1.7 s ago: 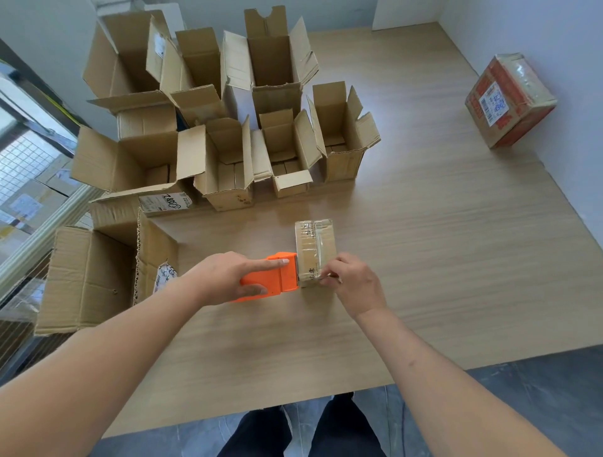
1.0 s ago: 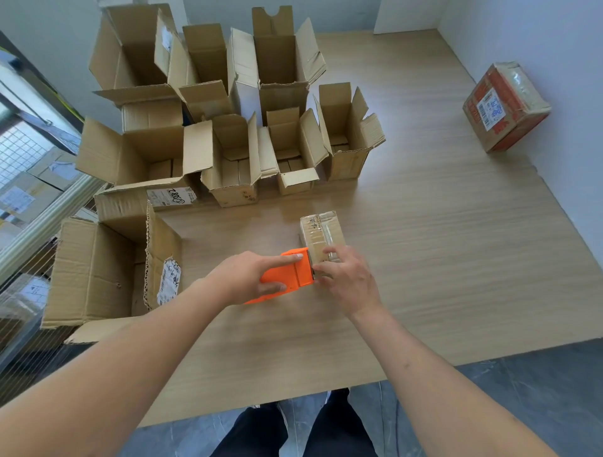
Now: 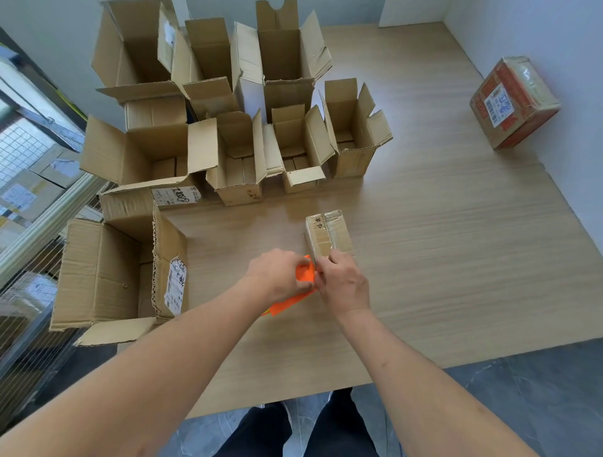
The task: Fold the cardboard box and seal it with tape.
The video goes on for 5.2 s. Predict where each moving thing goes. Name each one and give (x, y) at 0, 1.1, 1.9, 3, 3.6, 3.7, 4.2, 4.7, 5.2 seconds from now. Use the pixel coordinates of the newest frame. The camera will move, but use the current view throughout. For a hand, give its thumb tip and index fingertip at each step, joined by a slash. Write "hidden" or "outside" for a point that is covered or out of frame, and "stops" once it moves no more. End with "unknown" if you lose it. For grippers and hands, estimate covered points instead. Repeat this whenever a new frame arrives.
orange tape dispenser: (294, 285) (263, 269) (260, 246) (275, 250) (304, 265) (301, 260) (278, 246) (285, 241) (311, 255)
small taped cardboard box: (329, 240) (340, 237) (330, 231) (338, 233) (338, 233) (338, 233) (338, 233) (336, 230) (337, 216)
left hand: (314, 281)/(308, 262) (262, 285)/(263, 253) (249, 270)/(250, 224) (264, 277)/(280, 234) (298, 266)/(316, 231) (297, 262)/(315, 228) (274, 248)/(291, 219) (280, 237)/(298, 214) (307, 257)/(315, 229)
right hand: (317, 276)/(324, 276) (316, 254)/(337, 240) (325, 261)/(311, 243) (318, 256)/(318, 253) (339, 264)/(338, 263) (341, 263)/(341, 262) (345, 262)/(347, 262) (341, 263)/(345, 252) (363, 255)/(357, 248)

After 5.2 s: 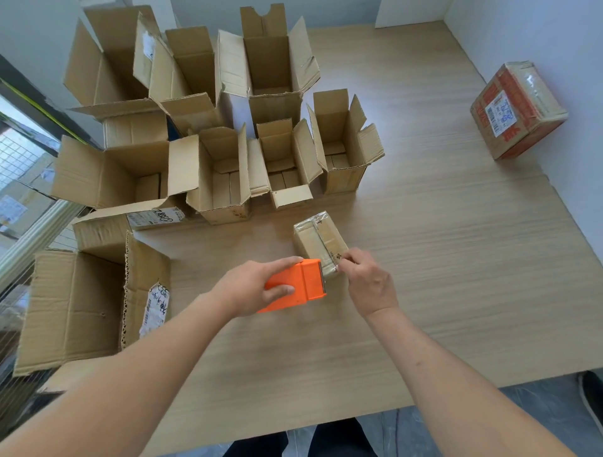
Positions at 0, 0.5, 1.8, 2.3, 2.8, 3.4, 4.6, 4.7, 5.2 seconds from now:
orange tape dispenser: (295, 285) (264, 288) (277, 268) (252, 274) (253, 273) (244, 278) stops
small taped cardboard box: (321, 244) (321, 245) (321, 244) (318, 246) (318, 263) (327, 271) (330, 274) (331, 275) (326, 284)
left hand: (290, 286)/(299, 256) (262, 291)/(271, 261) (277, 265)/(271, 254) (255, 292)/(265, 256) (276, 286)/(271, 262) (310, 303)/(317, 299) (317, 311)/(317, 295) (315, 314)/(319, 298) (290, 289)/(315, 273)
right hand: (352, 280)/(345, 274) (353, 283)/(345, 277) (313, 274)/(327, 267) (316, 289)/(330, 268) (325, 295)/(315, 275) (338, 293)/(335, 282) (343, 300)/(345, 288) (336, 299)/(343, 283) (318, 309)/(343, 274)

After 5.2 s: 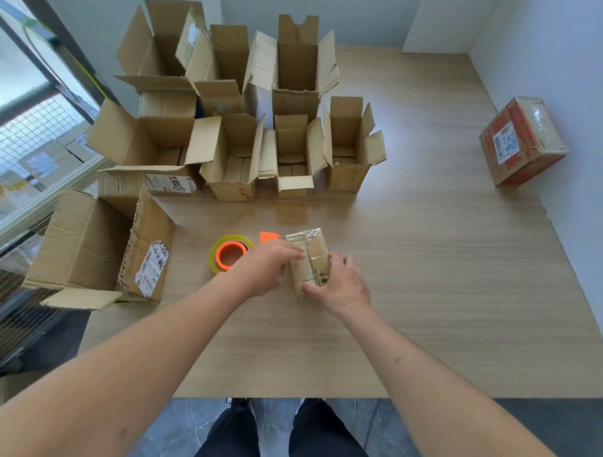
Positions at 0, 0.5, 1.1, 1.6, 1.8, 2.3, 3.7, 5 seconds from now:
small taped cardboard box: (309, 259) (316, 266) (309, 268) (318, 261) (317, 260) (318, 262) (333, 255) (576, 270)
left hand: (278, 263)/(303, 254) (289, 262)/(308, 250) (290, 296)/(297, 269) (305, 298)/(306, 279) (300, 298)/(306, 276) (296, 291)/(308, 276) (281, 255)/(287, 222) (567, 258)/(559, 218)
right hand: (300, 285)/(329, 260) (331, 284)/(338, 258) (321, 268)/(324, 245) (335, 291)/(340, 286) (336, 292)/(339, 285) (345, 291)/(344, 286) (305, 276)/(346, 236) (602, 298)/outside

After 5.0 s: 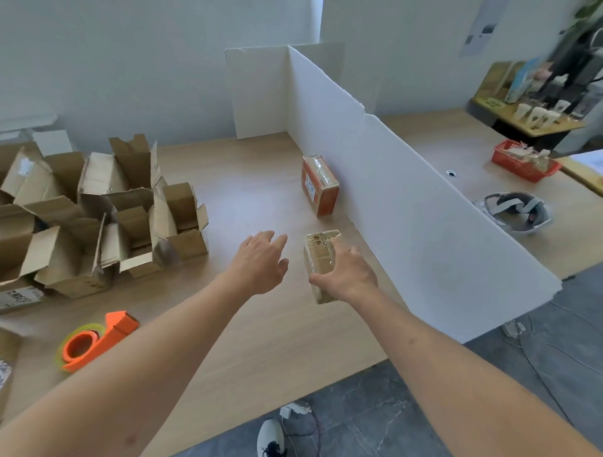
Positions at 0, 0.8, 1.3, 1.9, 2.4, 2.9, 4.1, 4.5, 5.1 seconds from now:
small taped cardboard box: (323, 262) (314, 206) (296, 193) stops
narrow cardboard box with torn flap: (182, 221) (182, 221) (182, 221) (182, 221) (182, 221) (182, 221) (202, 276) (188, 322) (134, 356)
left hand: (286, 258)/(282, 235) (297, 197)/(290, 187) (280, 190)/(274, 182) (274, 199)/(269, 191) (260, 199)/(253, 192) (202, 227)/(194, 217) (191, 288)/(195, 282) (161, 326)/(164, 312) (73, 366)/(82, 344)
right hand: (309, 276)/(329, 243) (308, 206)/(317, 188) (290, 194)/(298, 179) (287, 191)/(294, 182) (271, 191)/(274, 186) (218, 215)/(218, 210) (234, 278)/(230, 269) (225, 306)/(215, 299) (169, 330)/(151, 321)

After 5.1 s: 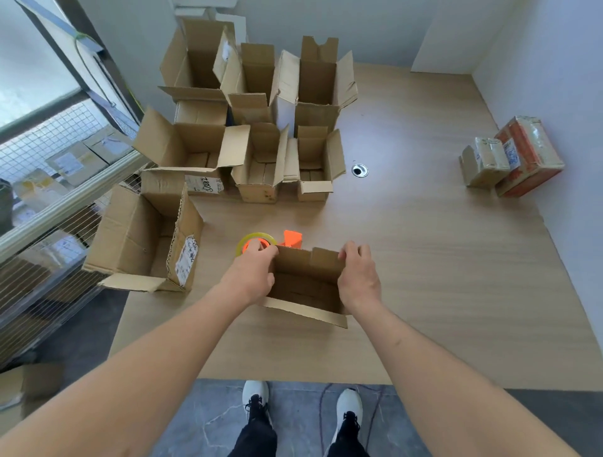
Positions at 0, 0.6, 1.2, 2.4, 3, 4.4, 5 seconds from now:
orange tape dispenser: (268, 243) (268, 243) (268, 243) (268, 243) (266, 250) (276, 259) (277, 259)
left hand: (269, 275)/(275, 257) (292, 295)/(280, 289) (289, 310)/(287, 296) (286, 259)/(286, 251) (259, 272)/(270, 243) (254, 279)/(285, 262) (254, 277)/(287, 261)
right hand: (360, 276)/(343, 260) (337, 270)/(346, 241) (326, 290)/(334, 275) (312, 285)/(317, 269) (312, 279)/(315, 265) (321, 266)/(309, 256) (320, 267)/(310, 262)

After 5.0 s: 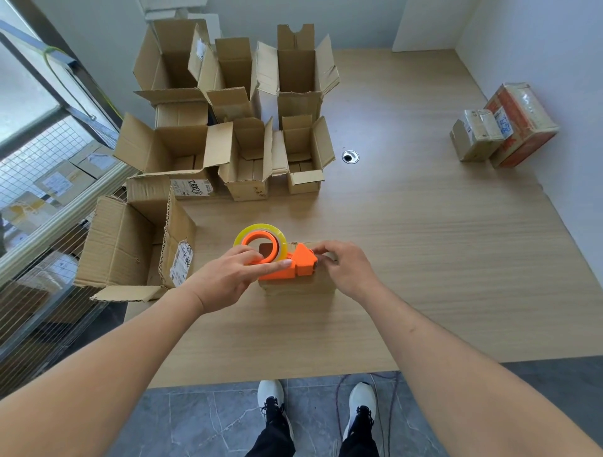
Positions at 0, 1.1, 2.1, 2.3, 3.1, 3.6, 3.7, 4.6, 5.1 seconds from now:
orange tape dispenser: (274, 253) (279, 257) (280, 258) (279, 258) (278, 260) (290, 265) (287, 265) (209, 265) (229, 274)
narrow cardboard box with torn flap: (300, 271) (314, 266) (314, 266) (314, 266) (306, 268) (303, 270) (302, 271) (297, 264) (303, 267)
left hand: (252, 274)/(283, 254) (279, 266)/(300, 236) (285, 267)/(310, 240) (287, 267)/(310, 241) (286, 268)/(309, 243) (287, 263)/(313, 240) (287, 262)/(312, 239) (222, 258)/(247, 237) (240, 267)/(262, 245)
right hand: (318, 257)/(308, 253) (349, 256)/(345, 259) (337, 260)/(350, 261) (340, 264)/(347, 263) (326, 260)/(329, 260) (328, 268)/(330, 263) (329, 267)/(331, 262) (332, 269)/(330, 267) (292, 263)/(335, 252)

